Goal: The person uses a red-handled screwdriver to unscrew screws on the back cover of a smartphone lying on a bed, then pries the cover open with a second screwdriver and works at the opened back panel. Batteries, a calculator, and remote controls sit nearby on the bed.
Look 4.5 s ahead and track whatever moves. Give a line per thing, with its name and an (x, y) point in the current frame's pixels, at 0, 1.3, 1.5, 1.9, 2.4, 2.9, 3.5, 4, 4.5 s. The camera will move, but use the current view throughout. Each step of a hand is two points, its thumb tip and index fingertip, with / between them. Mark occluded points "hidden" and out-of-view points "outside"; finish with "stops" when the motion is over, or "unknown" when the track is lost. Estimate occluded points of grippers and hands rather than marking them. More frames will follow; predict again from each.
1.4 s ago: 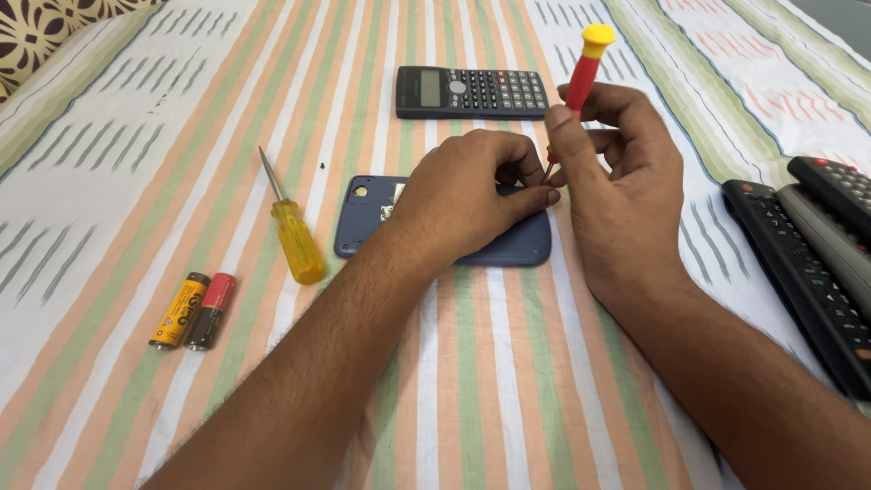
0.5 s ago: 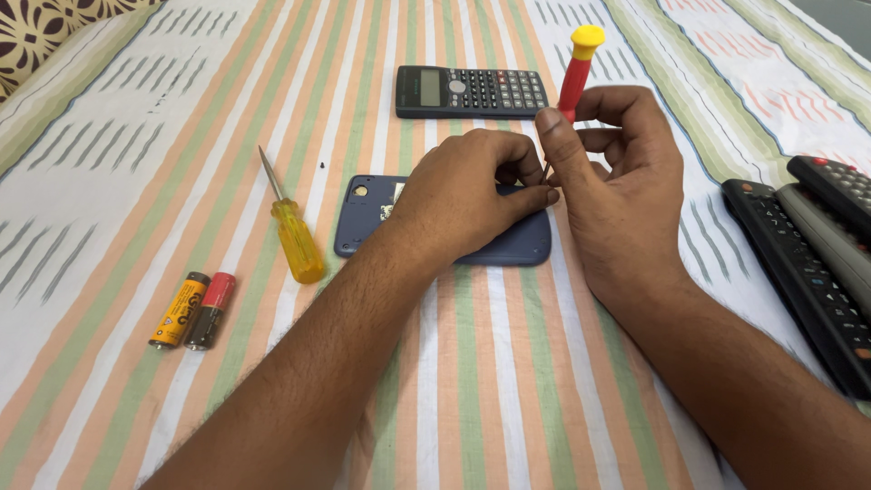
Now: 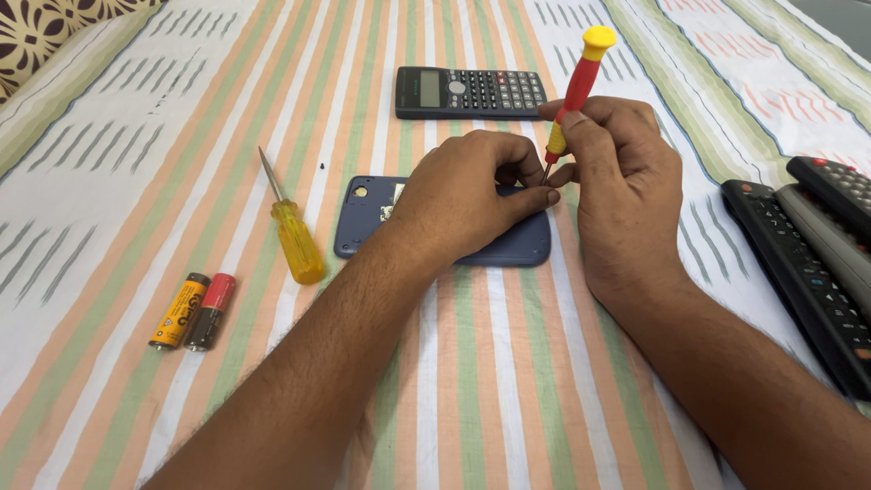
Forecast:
right hand: (575, 119)/(545, 121) (550, 129)/(548, 124) (574, 128)/(544, 120) (545, 133)/(567, 116) (571, 129)/(549, 119) (567, 124)/(549, 121) (542, 133)/(567, 116) (571, 126)/(553, 121) (574, 121)/(556, 118)

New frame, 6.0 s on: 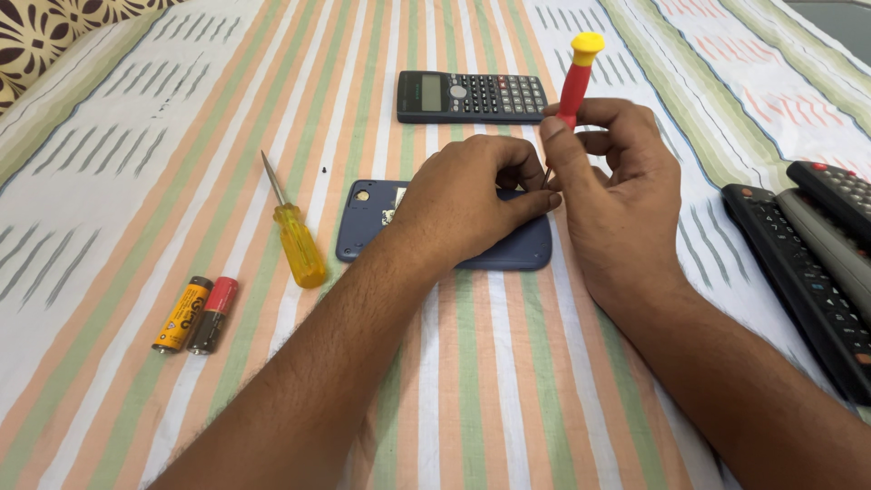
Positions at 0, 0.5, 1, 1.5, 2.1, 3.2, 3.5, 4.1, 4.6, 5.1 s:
red and yellow screwdriver: (568, 112) (574, 115) (582, 120) (575, 118) (576, 118) (584, 115) (581, 120) (595, 124) (587, 125) (599, 136)
left hand: (558, 204)/(531, 201) (561, 204)/(530, 203) (562, 210)/(534, 208) (564, 210)/(533, 210) (566, 209)/(535, 206) (568, 206)/(540, 205) (570, 208)/(538, 204) (573, 214)/(544, 209) (573, 217)/(544, 214) (576, 222)/(546, 218)
right hand: (551, 133)/(554, 121) (547, 134)/(558, 112) (573, 139)/(543, 133) (557, 141)/(572, 131) (555, 132)/(572, 116) (574, 130)/(565, 132) (561, 137)/(574, 120) (590, 140)/(557, 132) (574, 144)/(575, 137) (571, 148)/(586, 135)

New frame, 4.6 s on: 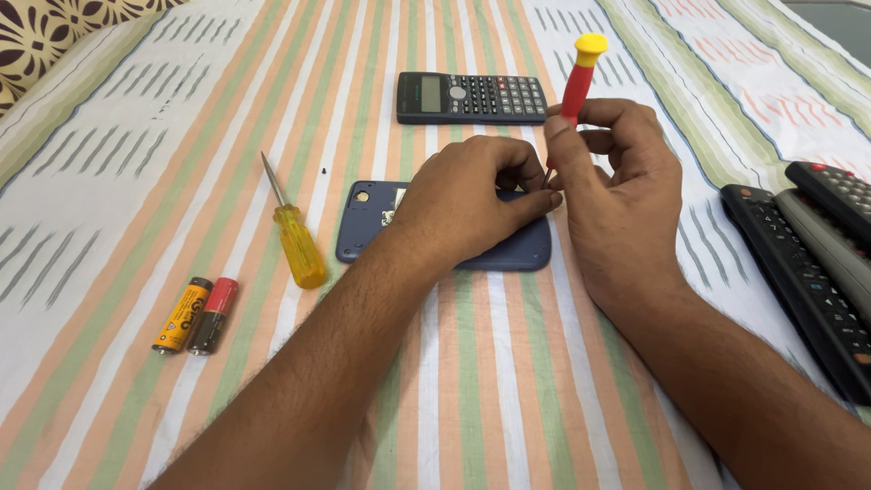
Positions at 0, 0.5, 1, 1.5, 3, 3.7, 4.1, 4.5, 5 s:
red and yellow screwdriver: (569, 112) (580, 121) (583, 122) (575, 120) (580, 122) (604, 127) (597, 132) (589, 134) (585, 143)
left hand: (558, 203)/(530, 200) (561, 207)/(533, 205) (566, 211)/(537, 208) (567, 211)/(538, 208) (569, 219)/(536, 214) (572, 239)/(544, 183) (571, 237)/(543, 184) (567, 236)/(539, 190) (564, 241)/(536, 198)
right hand: (556, 130)/(558, 124) (552, 133)/(568, 121) (579, 134)/(551, 123) (573, 136)/(560, 132) (569, 140)/(557, 137) (611, 135)/(598, 107) (602, 138)/(588, 116) (596, 141)/(580, 118) (591, 147)/(571, 128)

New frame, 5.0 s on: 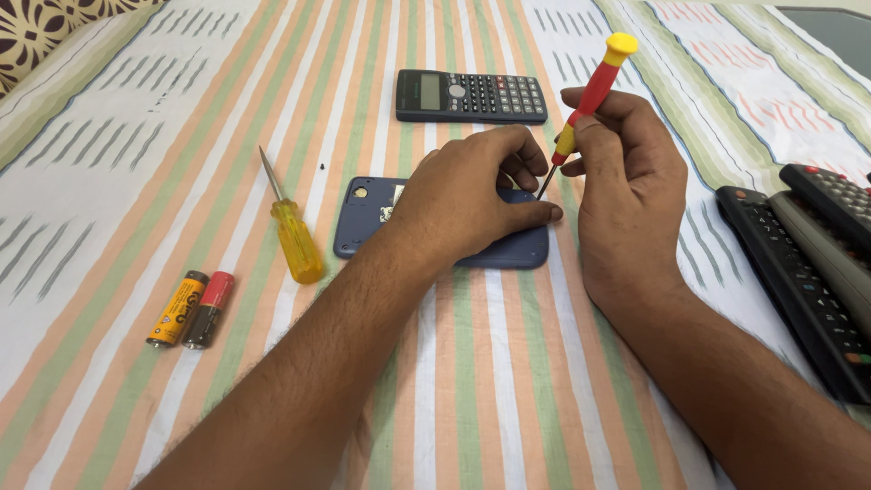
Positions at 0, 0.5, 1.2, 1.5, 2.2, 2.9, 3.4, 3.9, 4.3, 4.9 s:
red and yellow screwdriver: (580, 117) (573, 109) (559, 107) (555, 106) (554, 119) (531, 127) (530, 131) (534, 132) (532, 136) (526, 130)
left hand: (558, 220)/(531, 178) (552, 215)/(528, 173) (542, 212)/(518, 171) (538, 210)/(515, 170) (526, 193)/(511, 188) (524, 199)/(504, 197) (529, 199)/(507, 197) (528, 202)/(506, 200) (540, 239)/(508, 188) (524, 194)/(508, 195)
right hand: (585, 120)/(566, 104) (579, 116)/(561, 96) (565, 112)/(550, 94) (561, 109)/(546, 92) (518, 118)/(548, 111) (504, 134)/(520, 142) (525, 136)/(504, 128) (524, 136)/(538, 129) (524, 140)/(523, 134) (523, 131)/(520, 121)

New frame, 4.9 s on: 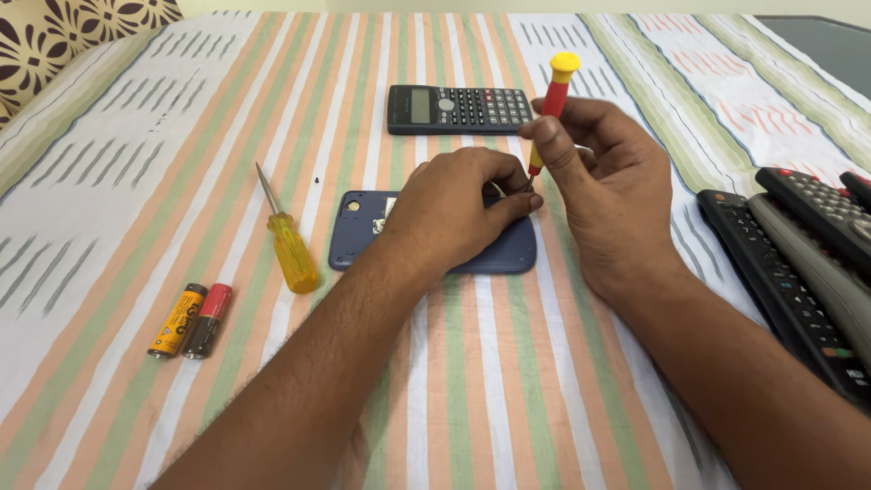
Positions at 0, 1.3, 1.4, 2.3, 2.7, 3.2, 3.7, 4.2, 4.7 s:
red and yellow screwdriver: (546, 127) (548, 131) (547, 129) (542, 135) (534, 143) (545, 153) (537, 158) (529, 161) (518, 161)
left hand: (542, 204)/(521, 204) (550, 213)/(522, 202) (541, 200)/(521, 201) (545, 245)/(514, 200) (531, 216)/(505, 215) (539, 238)/(512, 218) (536, 265)/(508, 225) (520, 226)/(500, 228) (519, 260)/(493, 227)
right hand: (542, 127)/(537, 115) (556, 123)/(525, 122) (556, 123)/(524, 121) (534, 131)/(530, 129) (540, 141)/(510, 136) (527, 157)/(538, 157) (536, 157)/(521, 151) (519, 166)/(514, 147) (501, 171)/(507, 158)

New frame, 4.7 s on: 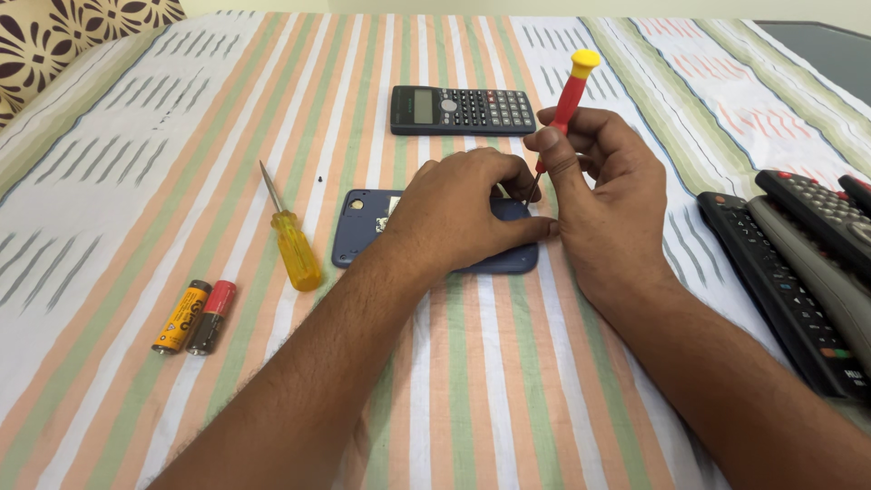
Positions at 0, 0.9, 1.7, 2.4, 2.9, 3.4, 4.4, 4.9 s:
red and yellow screwdriver: (557, 127) (546, 141) (535, 153) (535, 168) (536, 194) (536, 189) (544, 221) (541, 232)
left hand: (554, 234)/(524, 203) (532, 215)/(511, 215) (535, 233)/(508, 227) (542, 276)/(510, 237) (536, 266)/(512, 259) (541, 300)/(504, 263) (528, 300)/(506, 288) (525, 316)/(495, 298)
right hand: (541, 136)/(543, 125) (532, 142)/(542, 134) (544, 159)/(515, 145) (542, 173)/(525, 158) (551, 197)/(523, 177) (535, 198)/(526, 181) (527, 233)/(550, 196) (552, 237)/(523, 211)

